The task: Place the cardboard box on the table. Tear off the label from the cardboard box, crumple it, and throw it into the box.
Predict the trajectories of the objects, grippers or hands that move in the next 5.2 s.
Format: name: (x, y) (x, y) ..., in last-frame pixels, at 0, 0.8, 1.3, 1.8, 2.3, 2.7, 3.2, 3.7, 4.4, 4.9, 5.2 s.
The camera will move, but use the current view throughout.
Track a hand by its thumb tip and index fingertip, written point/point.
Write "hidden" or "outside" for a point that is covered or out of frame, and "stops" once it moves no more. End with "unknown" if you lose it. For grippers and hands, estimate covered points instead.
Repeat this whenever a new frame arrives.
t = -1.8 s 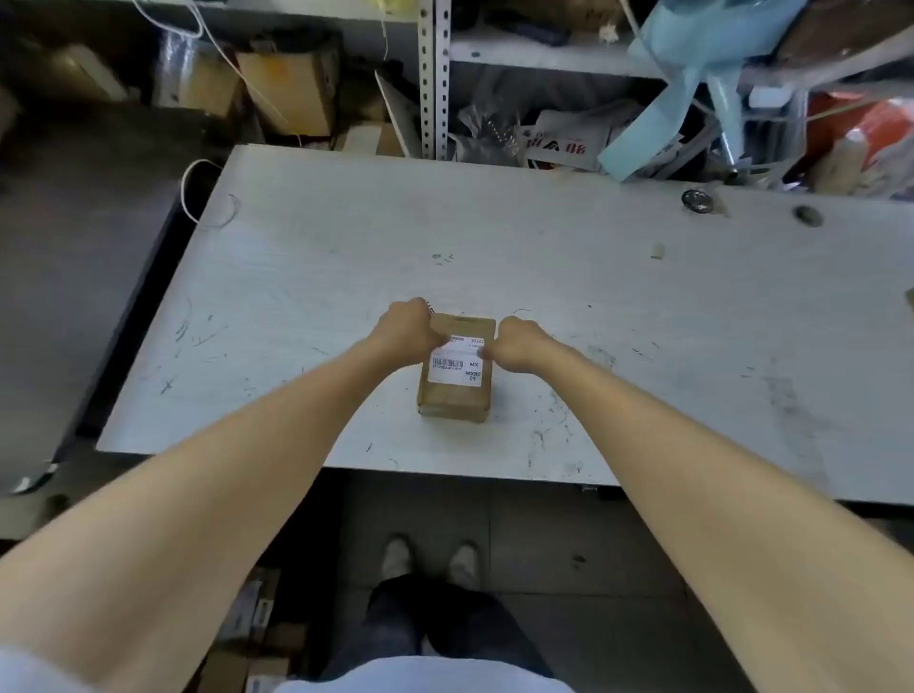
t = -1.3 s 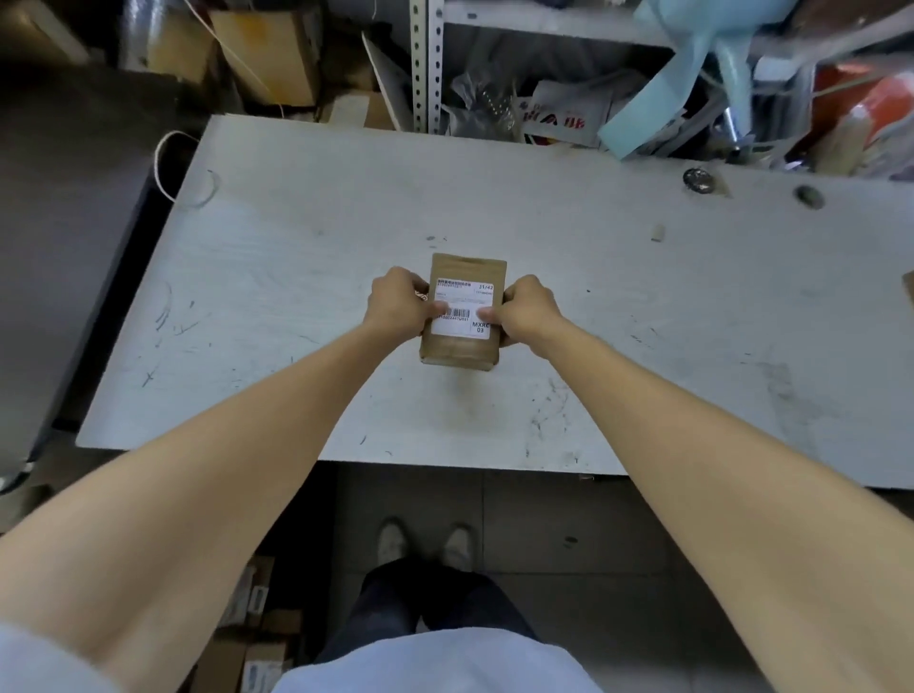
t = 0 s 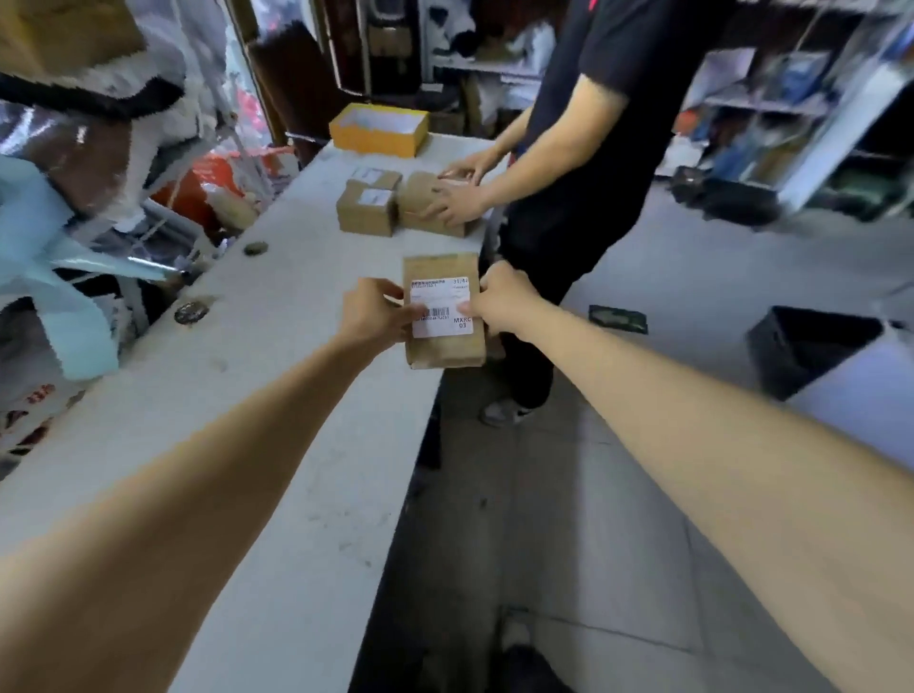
small brown cardboard box: (444, 310) outside outside outside outside outside outside outside outside outside outside
white barcode shipping label: (441, 307) outside outside outside outside outside outside outside outside outside outside
left hand: (427, 310)/(406, 303) outside outside outside outside outside outside outside outside outside outside
right hand: (456, 307)/(468, 297) outside outside outside outside outside outside outside outside outside outside

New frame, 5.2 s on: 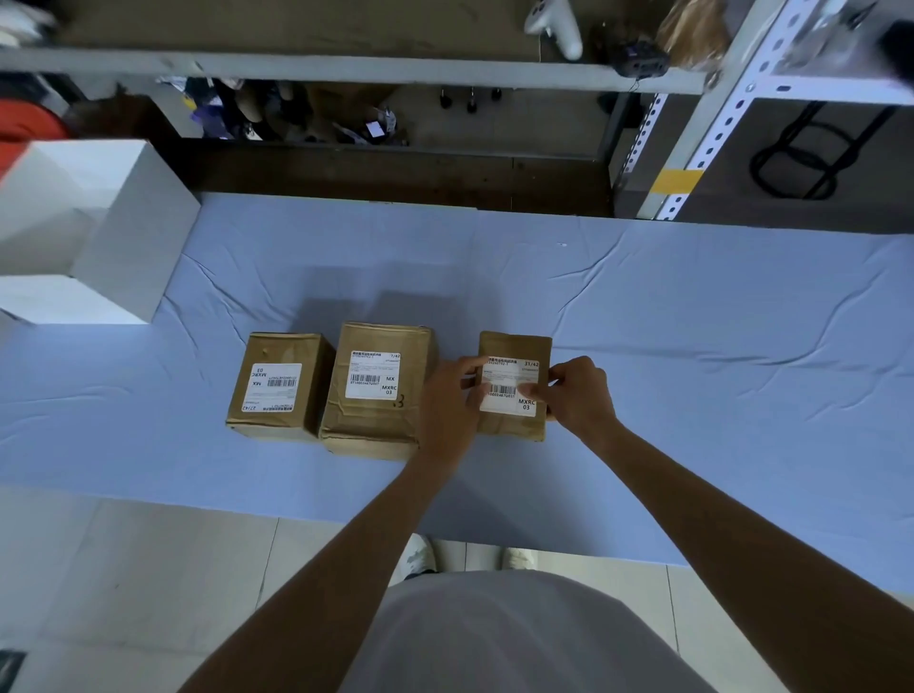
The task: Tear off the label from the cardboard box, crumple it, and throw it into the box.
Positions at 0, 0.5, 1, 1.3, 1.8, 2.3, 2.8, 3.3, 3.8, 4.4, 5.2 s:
left hand: (483, 380)/(483, 358) (487, 383)/(488, 378) (475, 387)/(478, 363) (475, 382)/(480, 365) (477, 371)/(470, 364) (472, 363)/(471, 369) (471, 364)/(474, 372) (471, 366)/(474, 366) (481, 359)/(480, 362) stops
right hand: (520, 390)/(534, 386) (519, 388)/(535, 379) (516, 391)/(536, 381) (517, 390)/(538, 378) (516, 393)/(537, 380) (514, 395)/(534, 384) (518, 395)/(535, 384) (516, 387)/(536, 375) (521, 385)/(540, 375) (514, 395)/(526, 375) (514, 444)/(517, 392)

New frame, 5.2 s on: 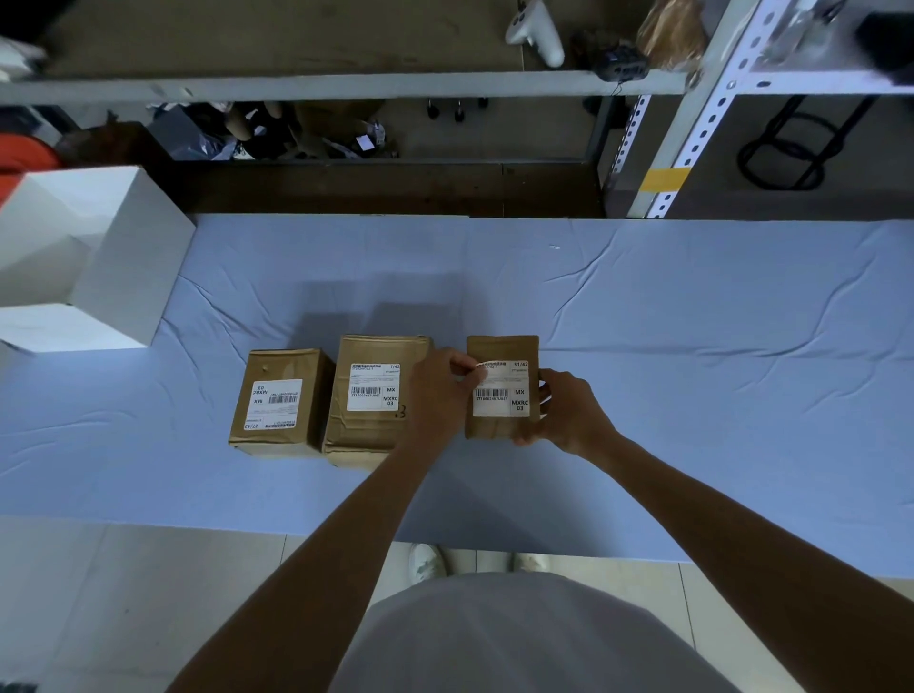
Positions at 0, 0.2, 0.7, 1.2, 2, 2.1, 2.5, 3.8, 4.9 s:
right hand: (517, 448)/(517, 396) (516, 449)/(516, 398) (514, 445)/(514, 396) (513, 447)/(512, 397) (507, 431)/(519, 368) (507, 426)/(519, 357) (508, 451)/(522, 356) (507, 428)/(512, 351) (501, 440)/(511, 376)

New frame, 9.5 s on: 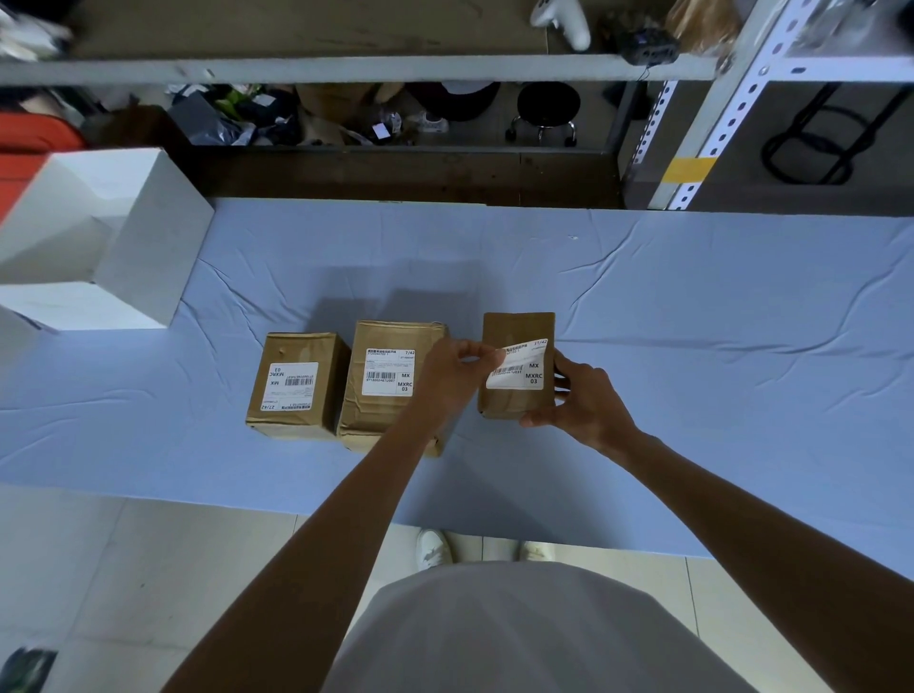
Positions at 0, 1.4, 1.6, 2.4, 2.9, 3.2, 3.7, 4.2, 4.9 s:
white barcode shipping label: (518, 366) (522, 365) (521, 365) (521, 362) (522, 362) (523, 362) (522, 361) (523, 354) (502, 341)
left hand: (504, 350)/(500, 357) (505, 353)/(503, 360) (504, 351)/(501, 359) (504, 350)/(503, 361) (505, 348)/(504, 359) (505, 347)/(506, 359) (505, 345)/(504, 361) (499, 345)/(501, 356) (473, 332)/(482, 346)
right hand: (520, 426)/(528, 354) (526, 427)/(530, 355) (525, 425)/(530, 355) (523, 424)/(530, 355) (523, 424)/(530, 355) (523, 425)/(530, 356) (523, 424)/(531, 356) (526, 428)/(533, 360) (518, 397)/(534, 363)

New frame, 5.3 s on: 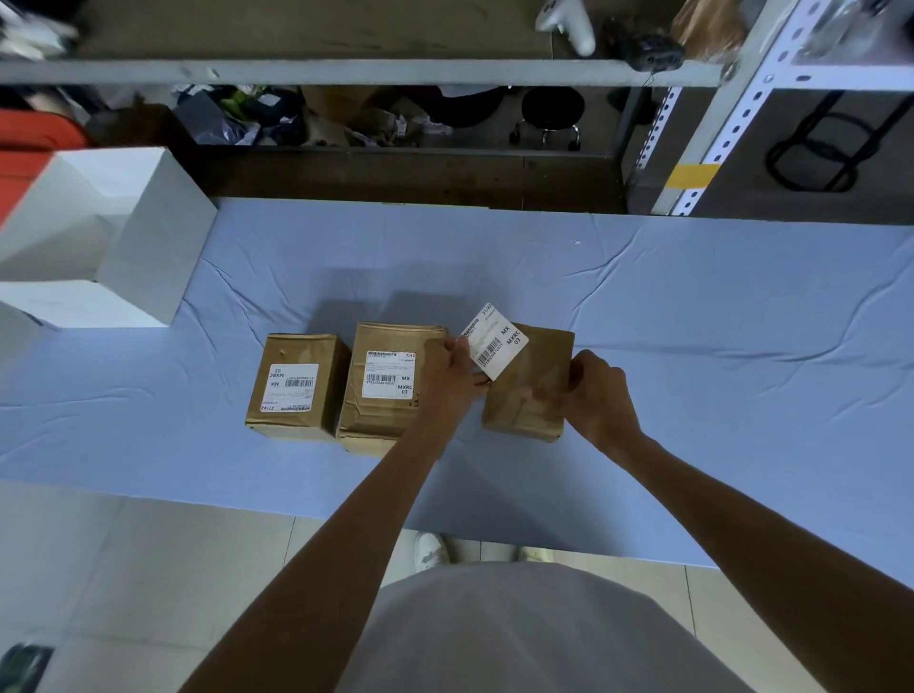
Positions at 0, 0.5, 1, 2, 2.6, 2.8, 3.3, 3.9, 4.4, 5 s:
small brown cardboard box: (530, 381) (535, 391) (542, 396) (536, 377) (539, 330) (532, 316) stops
white barcode shipping label: (493, 340) (500, 345) (507, 348) (498, 335) (477, 314) (474, 294) (494, 287) (497, 298) (492, 306) (501, 317)
left hand: (460, 335)/(465, 348) (468, 340)/(471, 354) (475, 343)/(477, 358) (467, 333)/(469, 345) (446, 313)/(448, 324) (444, 294)/(445, 303) (465, 282)/(466, 291) (465, 289)/(462, 295) (467, 299)/(470, 287) (485, 298)/(476, 297)
right hand: (530, 385)/(565, 388) (536, 382)/(571, 393) (539, 373)/(577, 392) (526, 376)/(564, 376) (568, 312)/(571, 330) (563, 297)/(567, 306) (566, 300)/(571, 300) (530, 291)/(519, 280) (517, 316)/(513, 308) (514, 313)/(508, 294)

